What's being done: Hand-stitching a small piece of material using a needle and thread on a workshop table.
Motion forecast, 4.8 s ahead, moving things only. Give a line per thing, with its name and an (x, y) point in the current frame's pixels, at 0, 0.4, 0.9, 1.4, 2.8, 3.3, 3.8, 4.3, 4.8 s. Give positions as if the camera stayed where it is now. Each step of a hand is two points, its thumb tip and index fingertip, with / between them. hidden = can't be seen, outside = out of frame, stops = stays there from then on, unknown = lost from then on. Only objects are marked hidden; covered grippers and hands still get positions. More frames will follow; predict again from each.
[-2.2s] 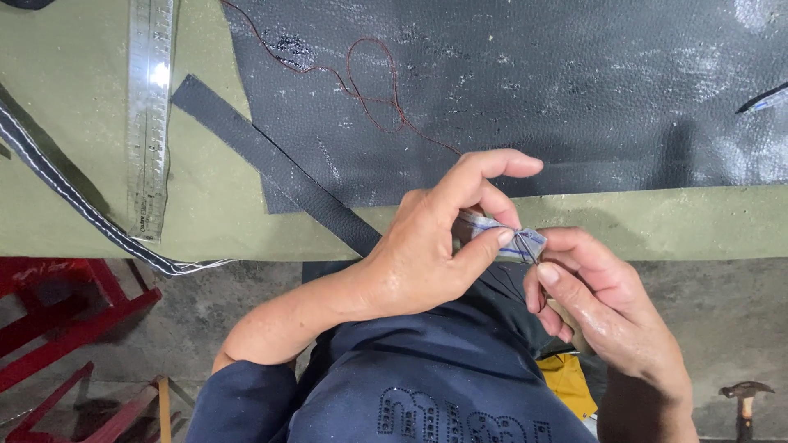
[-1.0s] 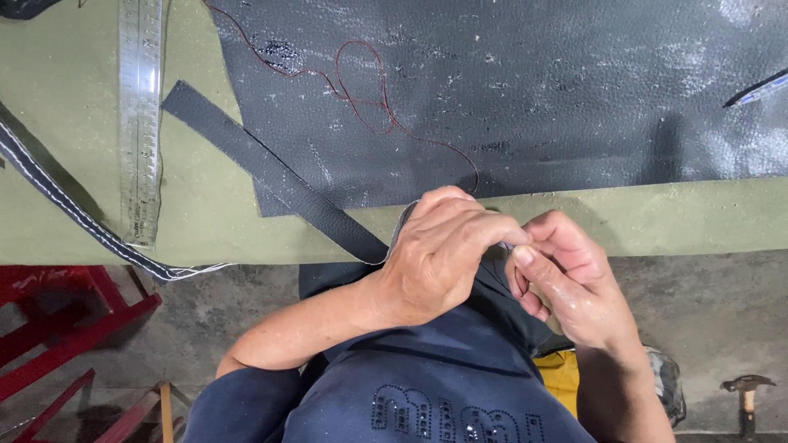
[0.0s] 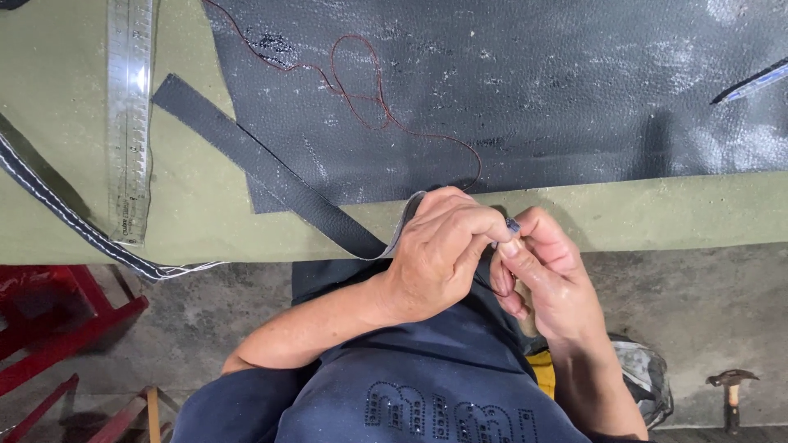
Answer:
dark leather strip: (357, 239) (358, 241) (358, 250) (360, 251) (358, 244) (363, 246) (356, 253) (293, 218) (274, 190)
wooden-handled stitching awl: (523, 298) (524, 303) (558, 292) (558, 304) hidden hidden hidden (503, 188) (515, 159)
dark red thread: (388, 118) (387, 121) (386, 122) (383, 126) (388, 114) (387, 114) (380, 106) (307, 67) (282, 55)
left hand: (495, 228)/(508, 229) (498, 237)/(511, 238) (506, 254)/(512, 254) (479, 288)/(505, 297) (503, 236)/(525, 202) (516, 225)/(530, 199) (505, 228)/(531, 224) (461, 192)/(449, 120) (395, 199)/(454, 85)
right hand: (509, 240)/(506, 247) (515, 247)/(512, 254) (540, 271)/(583, 240) (541, 284)/(574, 277) (540, 261)/(547, 223) (537, 250)/(543, 219) (525, 245)/(529, 238) (506, 202)/(498, 166) (529, 187)/(533, 171)

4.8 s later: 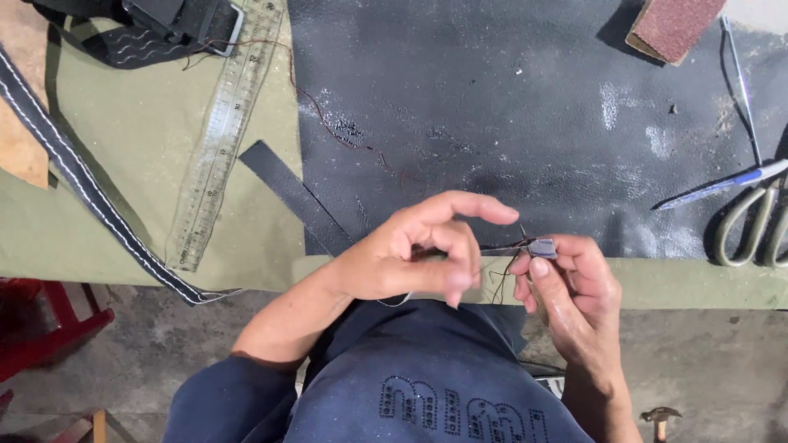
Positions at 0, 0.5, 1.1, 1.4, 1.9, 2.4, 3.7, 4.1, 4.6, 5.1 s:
dark leather strip: (340, 245) (359, 262) (361, 266) (367, 270) (369, 276) (376, 287) (384, 288) stops
wooden-handled stitching awl: (527, 244) (527, 250) (530, 247) (529, 251) (524, 263) hidden (534, 303) (549, 297) (526, 266) (521, 307)
dark red thread: (400, 176) (417, 188) (415, 189) (417, 189) (415, 191) (412, 193) (420, 187) (417, 183) stops
left hand: (473, 281)/(510, 211) (512, 246)/(555, 202) (501, 246)/(524, 194) (503, 258)/(509, 174) (501, 247)/(517, 239) (525, 272)/(525, 259) (507, 267)/(504, 275) (515, 245)/(511, 249) (513, 232)/(509, 239) (509, 228)/(501, 234)
right hand: (537, 265)/(539, 253) (534, 278)/(534, 266) (536, 268)/(540, 259) (545, 264)/(540, 250) (538, 284)/(541, 268) (542, 286)/(544, 271) (538, 313)/(546, 266) (543, 287)/(554, 259) (529, 273)/(523, 255) (521, 267)/(510, 240)

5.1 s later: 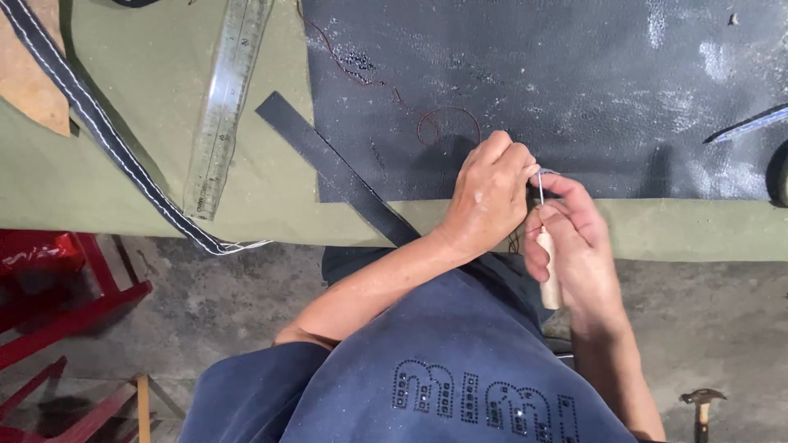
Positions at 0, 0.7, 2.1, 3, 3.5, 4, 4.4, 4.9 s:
dark leather strip: (399, 230) (392, 223) (410, 234) (409, 226) (410, 227) (415, 229) stops
wooden-handled stitching awl: (547, 252) (556, 257) (602, 223) (599, 251) (597, 268) (613, 246) (626, 261) (617, 256)
dark red thread: (425, 121) (428, 120) (432, 116) (439, 114) stops
left hand: (533, 166)/(524, 174) (536, 165)/(530, 172) (559, 197)/(569, 198) (564, 205)/(567, 213) (552, 225)/(544, 231) (567, 214)/(564, 224) (564, 215)/(556, 225) (569, 223)/(564, 232)
right hand: (547, 209)/(535, 180) (559, 227)/(554, 200) (579, 212)/(577, 213) (591, 241)/(606, 208) (580, 226)/(574, 226) (588, 225)/(588, 230) (597, 227)/(598, 220) (590, 232)/(592, 227)

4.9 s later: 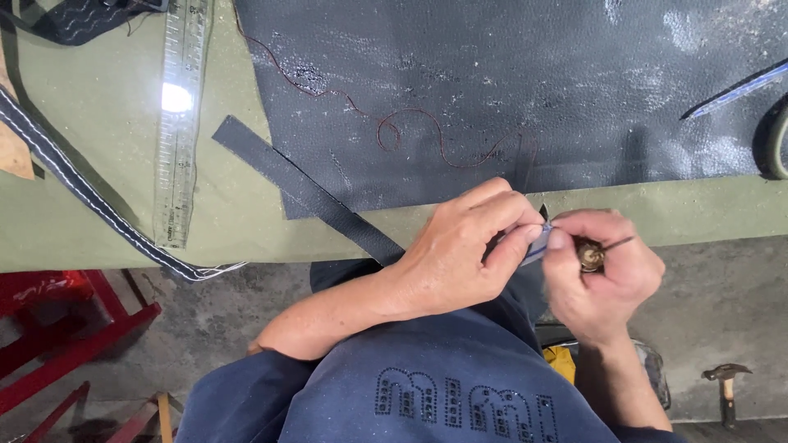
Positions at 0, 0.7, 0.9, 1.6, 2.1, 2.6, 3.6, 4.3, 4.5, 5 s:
dark leather strip: (382, 247) (375, 242) (373, 241) (368, 237) (365, 237) (367, 243) (364, 232) stops
wooden-handled stitching awl: (590, 255) (603, 258) (593, 284) (605, 339) (593, 289) (599, 263) (619, 238) (582, 248) (572, 249) (556, 250)
left hand: (527, 229)/(524, 238) (525, 225)/(534, 221) (522, 242)/(533, 238) (526, 251)/(549, 232) (499, 214)/(510, 215) (531, 243)/(530, 237) (512, 187)/(517, 206) (524, 225)/(553, 185) (517, 229)/(549, 194) (510, 210)/(535, 165)
right hand: (561, 230)/(562, 226) (550, 235)/(569, 226) (558, 234)/(560, 251) (572, 269)/(568, 278) (550, 246)/(564, 254) (563, 238)/(567, 236) (606, 199)/(619, 174) (553, 218)/(550, 228) (547, 221)/(542, 230) (562, 254)/(546, 196)

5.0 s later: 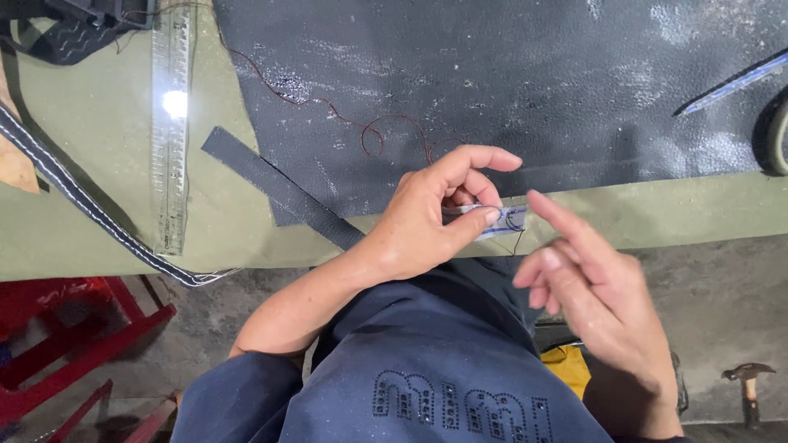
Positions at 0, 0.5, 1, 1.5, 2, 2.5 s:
dark leather strip: (350, 237) (356, 241) (364, 247) (370, 252) stops
wooden-handled stitching awl: (542, 253) (527, 255) (529, 238) (539, 236) (545, 253) hidden
left hand: (492, 214)/(515, 169) (499, 223)/(525, 179) (487, 217)/(522, 178) (524, 255)/(535, 263) (514, 278)/(521, 289) (515, 286)/(533, 291)
right hand: (547, 258)/(531, 198) (530, 256)/(513, 212) (526, 240)/(520, 209) (533, 245)/(542, 217) (547, 265)/(578, 239) (546, 273)/(584, 263)

